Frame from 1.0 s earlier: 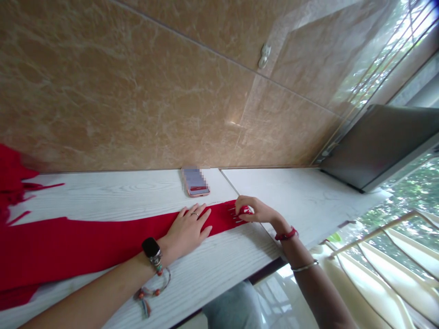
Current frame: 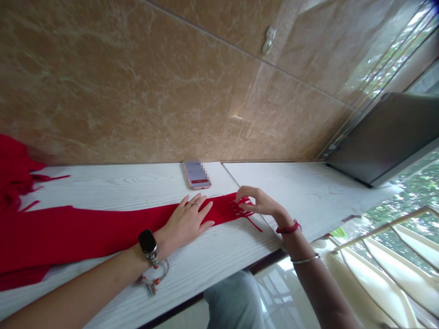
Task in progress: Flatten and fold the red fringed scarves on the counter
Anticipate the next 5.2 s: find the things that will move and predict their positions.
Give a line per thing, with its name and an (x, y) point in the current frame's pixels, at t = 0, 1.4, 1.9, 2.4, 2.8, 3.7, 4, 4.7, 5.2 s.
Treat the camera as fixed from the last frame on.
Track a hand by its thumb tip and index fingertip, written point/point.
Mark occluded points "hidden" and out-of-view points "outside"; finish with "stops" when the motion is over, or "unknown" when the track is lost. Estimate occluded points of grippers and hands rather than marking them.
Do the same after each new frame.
red fringed scarf: (120, 229) (107, 221) (100, 226) (96, 228) (96, 228) (84, 236) (94, 233) (100, 230) (94, 233)
left hand: (211, 220)/(211, 203) (148, 231)/(167, 233) unknown
right hand: (243, 205)/(238, 206) (232, 211)/(226, 216) (233, 207)/(227, 212) (236, 217)/(231, 220) (238, 222)/(233, 225) (205, 228)/(197, 211) (222, 216)/(219, 198) (242, 200)/(240, 189) (232, 212)/(227, 198)

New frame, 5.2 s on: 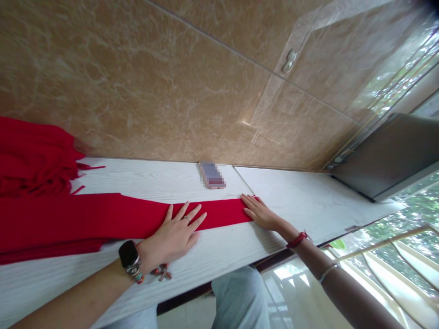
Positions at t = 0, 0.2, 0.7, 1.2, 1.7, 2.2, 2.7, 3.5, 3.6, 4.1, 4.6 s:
red fringed scarf: (130, 217) (134, 216) (139, 216) (140, 216) (140, 217) (140, 216) (139, 216) (174, 220) (172, 220) (156, 221) (155, 222)
left hand: (198, 232)/(207, 217) (197, 233)/(207, 217) (198, 226)/(208, 225) (195, 224)/(206, 224) (192, 223)/(205, 222) (196, 228)/(205, 227) (196, 229)/(203, 229) (163, 222)/(170, 206) (163, 230)/(169, 210) (118, 222)/(143, 195) (50, 236)/(87, 222)
right hand: (245, 211)/(240, 198) (256, 206)/(252, 194) (251, 218)/(244, 217) (250, 218)/(244, 218) (250, 212)/(245, 214) (252, 226)/(247, 226) (244, 226)/(235, 221) (197, 226)/(191, 208) (182, 232)/(179, 209) (224, 220)/(218, 202) (239, 211)/(235, 206)

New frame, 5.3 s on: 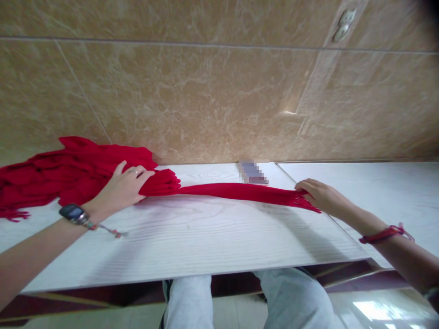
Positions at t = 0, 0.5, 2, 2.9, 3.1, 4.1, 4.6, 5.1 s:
red fringed scarf: (209, 190) (211, 212) (208, 203) (206, 204) (204, 204) stops
left hand: (142, 190)/(153, 176) (154, 209)/(154, 203) (269, 212)/(273, 202) stops
right hand: (302, 193)/(297, 197) (315, 218)/(298, 211) (290, 192)/(283, 188) (300, 182)/(289, 183) (296, 191)/(288, 192) (297, 191)/(287, 193) (293, 190)/(285, 192) (289, 187)/(283, 188)

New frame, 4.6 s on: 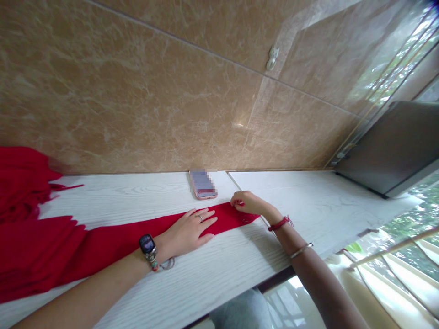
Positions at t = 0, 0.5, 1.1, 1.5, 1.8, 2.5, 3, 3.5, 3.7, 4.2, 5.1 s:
red fringed scarf: (123, 239) (123, 240) (124, 239) (124, 239) (126, 239) (125, 239) (123, 239) (124, 239) (122, 241) (62, 258) (107, 257)
right hand: (240, 203)/(233, 205) (236, 200)/(231, 202) (235, 202)/(230, 204) (244, 196)/(239, 198) (239, 200)/(233, 203) (236, 203)/(231, 204) (239, 200)/(236, 202) (238, 200)/(232, 202) (246, 200)/(241, 203) (229, 198)/(224, 200) outside

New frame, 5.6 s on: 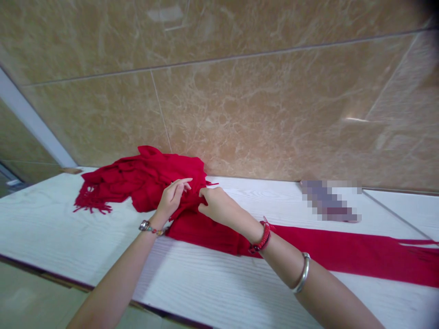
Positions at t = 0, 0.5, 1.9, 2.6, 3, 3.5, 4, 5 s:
red fringed scarf: (278, 239) (251, 241) (255, 232) (270, 233) (268, 233) (321, 238) (269, 219) (275, 228)
left hand: (182, 184)/(191, 180) (181, 185)/(187, 175) (194, 197)/(200, 191) (195, 210)/(199, 197) (210, 202)/(209, 195) (314, 238)/(321, 225) (295, 233)/(339, 245) (427, 272)/(411, 246)
right hand: (204, 205)/(199, 205) (212, 199)/(206, 206) (280, 207)/(278, 184) (379, 216)/(377, 198) (418, 227)/(413, 212) (412, 239)/(402, 218) (410, 238)/(400, 216) (420, 235)/(398, 230)

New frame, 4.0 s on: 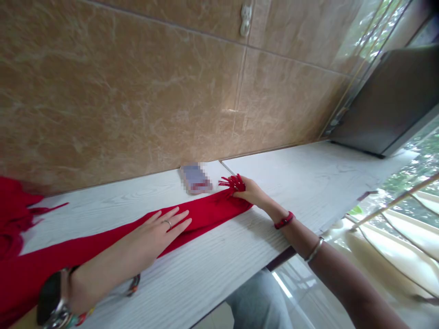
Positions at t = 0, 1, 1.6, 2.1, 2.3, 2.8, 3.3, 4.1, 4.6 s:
red fringed scarf: (120, 238) (135, 241) (147, 237) (146, 238) (145, 239) (141, 240) stops
left hand: (151, 236)/(191, 225) (231, 216)/(229, 201) (230, 219)/(229, 202) stops
right hand: (232, 194)/(228, 181) (232, 191)/(224, 192) (228, 192)/(226, 195) (237, 193)/(233, 196) (245, 194)/(242, 197) (237, 193)/(232, 195) (236, 190)/(229, 190) (242, 194)/(238, 198) (244, 199)/(242, 203)

